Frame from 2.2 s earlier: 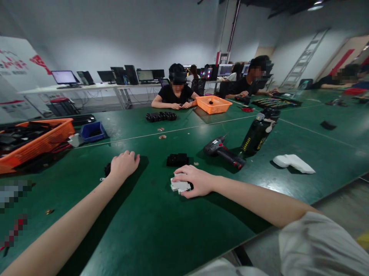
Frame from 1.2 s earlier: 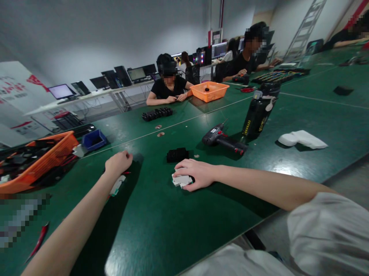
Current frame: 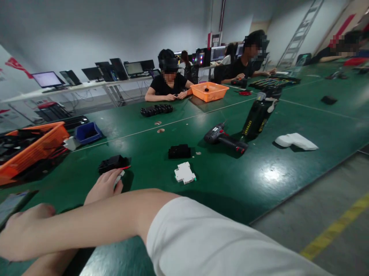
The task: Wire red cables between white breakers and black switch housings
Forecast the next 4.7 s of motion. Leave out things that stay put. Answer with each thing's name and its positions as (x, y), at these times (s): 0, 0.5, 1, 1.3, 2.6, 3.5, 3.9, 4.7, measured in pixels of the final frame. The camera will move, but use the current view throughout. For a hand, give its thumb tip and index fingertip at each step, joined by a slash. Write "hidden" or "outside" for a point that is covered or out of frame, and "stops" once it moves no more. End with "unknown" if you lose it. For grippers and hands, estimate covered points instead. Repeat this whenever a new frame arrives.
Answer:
short red cable: (23, 242) (23, 242) (23, 242) (23, 242) (134, 176) (164, 174) stops
short red cable: (24, 248) (24, 248) (24, 248) (24, 248) hidden hidden (109, 215) (168, 182)
left hand: (121, 180)/(123, 170) (122, 177)/(123, 172) (122, 176)/(123, 174) (121, 176)/(123, 174) (132, 180)/(127, 183) unknown

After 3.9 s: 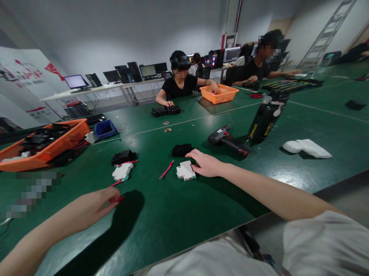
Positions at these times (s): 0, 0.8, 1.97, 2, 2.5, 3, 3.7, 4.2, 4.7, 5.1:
white breaker with red cables attached: (122, 172) (122, 172) (56, 231) (52, 233) (45, 237) (45, 232) (45, 224) stops
black switch housing: (123, 157) (123, 157) (83, 196) (80, 197) (73, 199) (73, 197) (66, 196) stops
short red cable: (167, 170) (167, 170) (167, 170) (167, 170) (167, 170) (167, 170) (167, 170) (170, 166) (167, 162) (167, 162)
short red cable: (117, 200) (170, 177) (170, 177) (170, 177) (170, 177) (170, 177) (170, 177) (170, 177) (171, 174) (171, 171)
left hand: (126, 199)/(128, 200) (155, 165)/(160, 160) (96, 196)/(95, 189) (92, 197)/(92, 190) (86, 199)/(85, 193) (84, 195)/(83, 190) (165, 163)/(167, 162) (167, 175)/(170, 172) (169, 179)/(170, 174) (170, 177)/(169, 175)
right hand: (192, 166)/(185, 157) (194, 168)/(187, 160) (193, 168)/(187, 162) (193, 168)/(187, 162) (193, 168)/(187, 162) (193, 168)/(187, 162) stops

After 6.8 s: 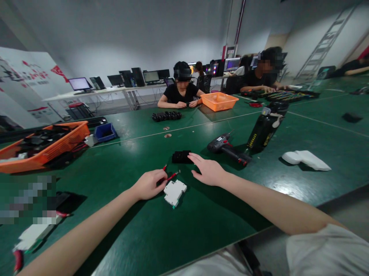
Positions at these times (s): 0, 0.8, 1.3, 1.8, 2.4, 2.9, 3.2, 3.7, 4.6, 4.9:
white circuit breaker: (175, 192) (175, 192) (175, 192) (175, 192) (175, 192) (175, 191) (175, 192) (176, 197) stops
black switch housing: (182, 157) (198, 154) (200, 149) stops
short red cable: (172, 177) (172, 176) (172, 176) (174, 178) (180, 176) (181, 177) (181, 178) (182, 170) (177, 172) (179, 173)
left hand: (166, 181)/(166, 183) (166, 181)/(167, 182) (166, 181)/(167, 182) (164, 179)/(169, 179) (158, 184)/(171, 175) (168, 198)/(172, 181) (167, 205)/(174, 180) (173, 220)/(175, 190) (175, 217)/(177, 189) (174, 215)/(180, 188)
right hand: (194, 170)/(189, 155) (197, 166)/(200, 161) (197, 167)/(202, 161) (194, 170)/(202, 174) (192, 177)/(200, 177) (191, 178)/(188, 173) (190, 178)/(187, 175) (190, 173)/(190, 172) (184, 174)/(183, 173) (185, 174)/(185, 173)

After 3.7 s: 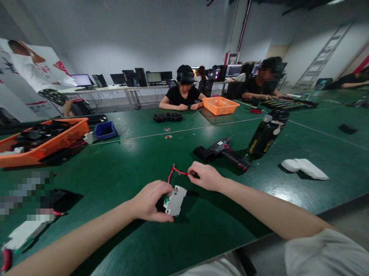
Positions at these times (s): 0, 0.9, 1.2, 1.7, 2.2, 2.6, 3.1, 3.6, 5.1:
white circuit breaker: (175, 201) (175, 203) (175, 201) (177, 202) (176, 201) (177, 198) (178, 198) (178, 198) (179, 187)
short red cable: (171, 174) (171, 174) (171, 174) (171, 174) (171, 174) (181, 168) (178, 168) (180, 169) (190, 159)
short red cable: (182, 173) (177, 175) (179, 176) (180, 171) (180, 177) (187, 172) (185, 172) (184, 172) (192, 164)
left hand: (172, 224)/(175, 194) (174, 222)/(177, 192) (173, 219)/(179, 192) (173, 219)/(184, 194) (172, 213)/(183, 193) (171, 209)/(183, 191) (171, 207)/(183, 189) (171, 206)/(183, 189) (162, 173)/(167, 168)
right hand: (190, 177)/(190, 175) (184, 178)/(183, 176) (185, 177)/(185, 177) (185, 175)/(185, 175) (188, 178)/(187, 177) (193, 173)/(194, 174) (191, 174)/(190, 174) (191, 174)/(190, 174) (196, 166)/(197, 169)

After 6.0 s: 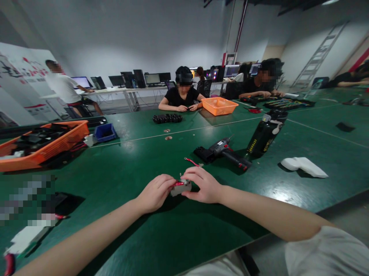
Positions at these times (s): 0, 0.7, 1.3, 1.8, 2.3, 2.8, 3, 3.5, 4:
white circuit breaker: (182, 186) (186, 174) (185, 172) (185, 175) (185, 175) (186, 183) stops
short red cable: (179, 184) (178, 180) (162, 177) (163, 175) (163, 177) (165, 183) stops
left hand: (170, 188)/(178, 183) (172, 181)/(175, 179) (168, 176)/(167, 176) (168, 175)/(167, 175) (170, 178)/(170, 176) (173, 185)/(173, 184) (173, 187)/(174, 187) (172, 184)/(174, 182) (172, 184)/(176, 182)
right hand: (184, 193)/(181, 179) (188, 180)/(191, 176) (187, 178)/(184, 169) (186, 182)/(184, 173) (186, 183)/(183, 174) (188, 188)/(186, 183) (188, 190)/(187, 186) (187, 185)/(189, 181) (188, 187)/(189, 182)

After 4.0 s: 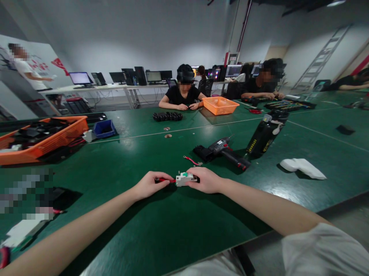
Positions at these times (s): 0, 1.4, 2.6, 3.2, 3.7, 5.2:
white circuit breaker: (186, 179) (186, 179) (182, 179) stops
black and red cordless drill: (227, 152) (227, 152) (227, 152) (224, 151) (232, 130) (223, 188)
right hand: (186, 184)/(188, 180) (188, 184)/(188, 180) (184, 185)/(178, 171) (218, 155)/(226, 154) (224, 133)/(222, 136) (205, 200)/(210, 202)

